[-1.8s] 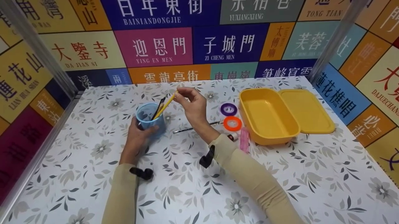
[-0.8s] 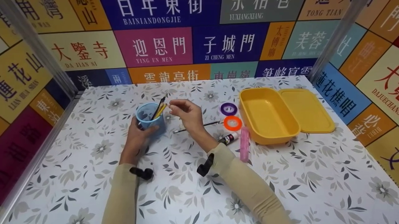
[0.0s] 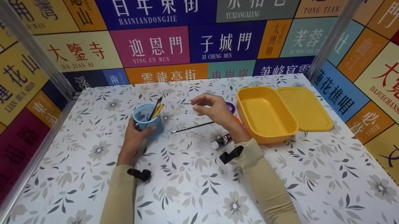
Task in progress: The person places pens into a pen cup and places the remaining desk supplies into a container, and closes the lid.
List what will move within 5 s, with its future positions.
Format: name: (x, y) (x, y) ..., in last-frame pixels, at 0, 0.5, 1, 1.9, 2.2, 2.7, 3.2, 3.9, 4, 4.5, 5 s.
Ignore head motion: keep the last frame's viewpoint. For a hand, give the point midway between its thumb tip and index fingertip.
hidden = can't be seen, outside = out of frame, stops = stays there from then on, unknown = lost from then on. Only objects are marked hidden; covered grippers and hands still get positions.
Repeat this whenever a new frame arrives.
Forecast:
black pencil: (195, 127) (195, 127) (195, 127) (195, 127) (195, 127) (194, 127) (194, 126) (191, 119) (192, 118) (192, 115) (188, 115)
right hand: (197, 102) (208, 103) (212, 104) (210, 110) (208, 115) (211, 118) (212, 118) (209, 108) (209, 105) (207, 90) (201, 88)

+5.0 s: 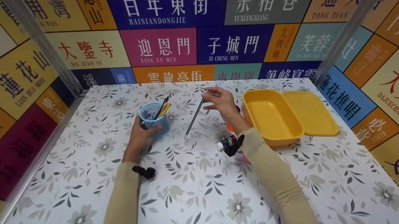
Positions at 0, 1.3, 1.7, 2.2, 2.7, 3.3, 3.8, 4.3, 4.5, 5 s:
black pencil: (196, 115) (178, 101) (175, 102) (170, 105) (165, 110) stops
right hand: (208, 89) (196, 81) (195, 83) (188, 86) (183, 93) (176, 99) (175, 102) (175, 103) (176, 103) (182, 106)

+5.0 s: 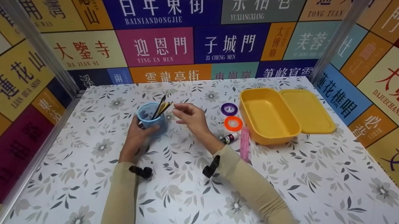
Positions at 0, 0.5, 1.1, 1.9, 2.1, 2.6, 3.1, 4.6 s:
left hand: (155, 116) (153, 116) (152, 116) (150, 116) (149, 117) (134, 109) (131, 99) (184, 108)
right hand: (179, 106) (190, 106) (213, 107) (261, 106) (269, 105) (288, 104) (299, 103) (299, 116)

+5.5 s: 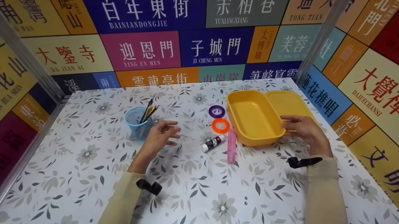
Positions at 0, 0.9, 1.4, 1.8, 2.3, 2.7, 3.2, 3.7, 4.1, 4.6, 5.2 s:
black and white glue stick: (213, 142) (213, 142) (213, 142) (213, 142) (215, 144) (213, 142) (212, 143) (219, 131) (226, 120) (239, 110) (255, 114)
left hand: (182, 123) (203, 132) (210, 131) (217, 132) (218, 140) (217, 139) (216, 139) (224, 129) (232, 117) (244, 108) (258, 109)

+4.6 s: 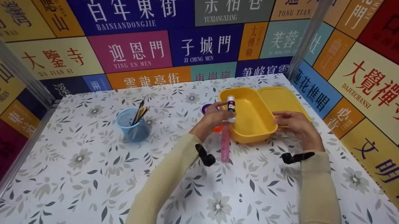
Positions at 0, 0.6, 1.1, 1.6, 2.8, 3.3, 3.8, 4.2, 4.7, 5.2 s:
black and white glue stick: (231, 108) (247, 111) (255, 116) (259, 121) stops
pink stick-shaped case: (226, 144) (226, 144) (226, 144) (226, 144) (226, 144) (226, 144) (226, 144) (226, 144) (221, 147) (217, 147)
left hand: (235, 106) (250, 107) (259, 114) (259, 117) (245, 115) (237, 120) (226, 126) (225, 132) (228, 135) (227, 135)

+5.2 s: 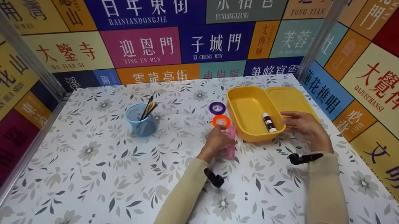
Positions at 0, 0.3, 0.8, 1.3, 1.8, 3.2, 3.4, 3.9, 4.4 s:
pink stick-shaped case: (231, 142) (230, 142) (229, 141) (229, 140) (233, 137) (258, 116) (260, 115) (259, 118) (262, 122)
left hand: (234, 133) (233, 133) (233, 132) (234, 129) (236, 127) (257, 106) (259, 104) (258, 107) (260, 112)

